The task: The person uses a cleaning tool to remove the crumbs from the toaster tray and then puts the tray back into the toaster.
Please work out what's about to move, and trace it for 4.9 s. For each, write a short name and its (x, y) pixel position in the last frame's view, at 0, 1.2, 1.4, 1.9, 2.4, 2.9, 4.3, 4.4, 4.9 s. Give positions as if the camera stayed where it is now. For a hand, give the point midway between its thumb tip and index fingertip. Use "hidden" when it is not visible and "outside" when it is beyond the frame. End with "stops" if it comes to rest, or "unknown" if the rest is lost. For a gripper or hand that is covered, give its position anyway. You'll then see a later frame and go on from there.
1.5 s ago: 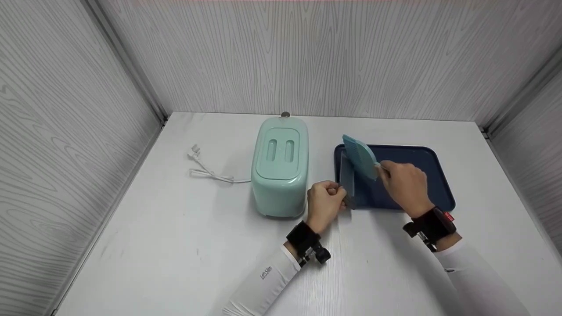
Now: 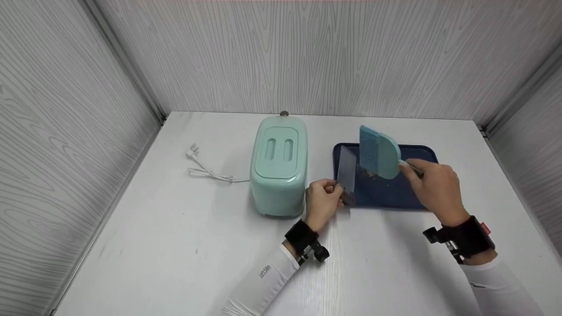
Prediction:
teal hand brush: (385, 154) (365, 179) (365, 179) (365, 174) (367, 170) (372, 165) (374, 171) (374, 171) (375, 166)
metal crumb tray with gray handle: (347, 175) (345, 199) (345, 199) (343, 192) (344, 185) (346, 181) (346, 194) (346, 195) (347, 183)
right hand: (397, 163) (382, 178) (382, 177) (382, 173) (383, 170) (385, 165) (388, 172) (387, 172) (387, 167)

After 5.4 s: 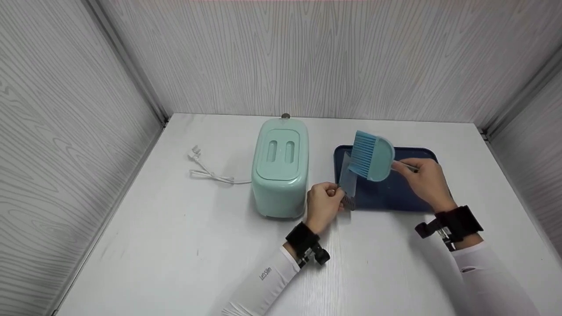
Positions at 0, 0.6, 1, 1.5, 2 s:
teal hand brush: (377, 158) (387, 158) (392, 166) (382, 175) (374, 182)
right hand: (388, 160) (399, 160) (405, 167) (397, 175) (389, 182)

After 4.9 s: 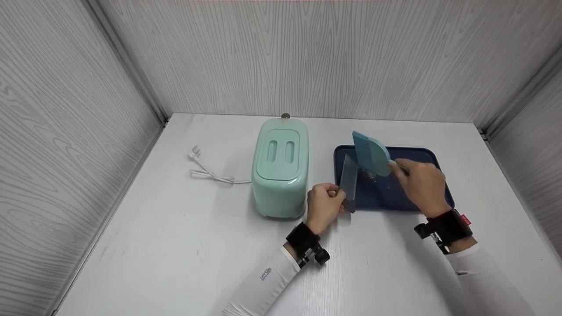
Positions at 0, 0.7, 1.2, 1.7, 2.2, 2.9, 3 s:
teal hand brush: (375, 155) (368, 156) (374, 163) (376, 165) (370, 167) (368, 162) (368, 162)

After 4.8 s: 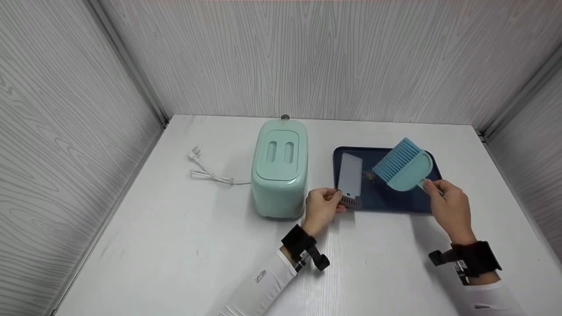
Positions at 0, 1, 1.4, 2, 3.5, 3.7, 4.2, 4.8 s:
teal hand brush: (407, 169) (409, 180) (424, 180) (454, 176) (472, 187) (471, 188) (468, 191) (468, 191)
metal crumb tray with gray handle: (350, 179) (347, 185) (342, 187) stops
left hand: (338, 189) (335, 198) (330, 201) stops
right hand: (421, 180) (429, 199) (440, 200) (467, 197) (483, 202) (483, 201) (480, 207) (477, 209)

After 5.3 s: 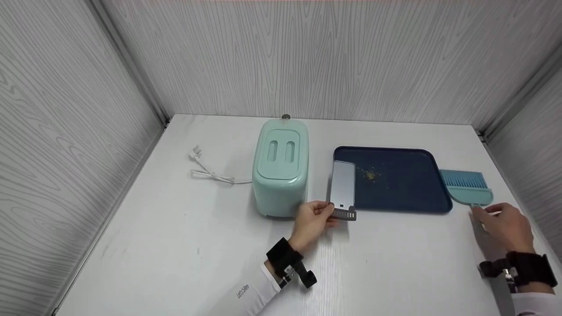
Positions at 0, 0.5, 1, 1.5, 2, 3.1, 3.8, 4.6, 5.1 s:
metal crumb tray with gray handle: (342, 190) (336, 189) (334, 191) (333, 193) (333, 194) (331, 208) (322, 229) (309, 252) (299, 257)
left hand: (330, 202) (324, 202) (322, 205) (321, 208) (322, 209) (312, 202) (284, 189) (271, 177) (270, 177)
right hand: (476, 206) (441, 196) (396, 198) (352, 211) (338, 211) (335, 228) (326, 251) (315, 277) (305, 283)

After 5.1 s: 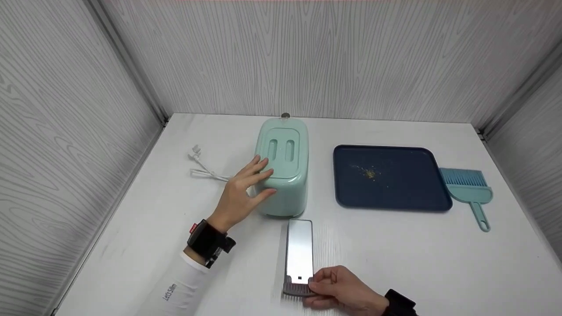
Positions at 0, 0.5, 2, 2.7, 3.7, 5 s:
metal crumb tray with gray handle: (299, 256) (291, 256) (280, 246) (278, 241) (279, 233) (279, 225)
right hand: (306, 282) (298, 280) (285, 271) (285, 264) (283, 244) (283, 225)

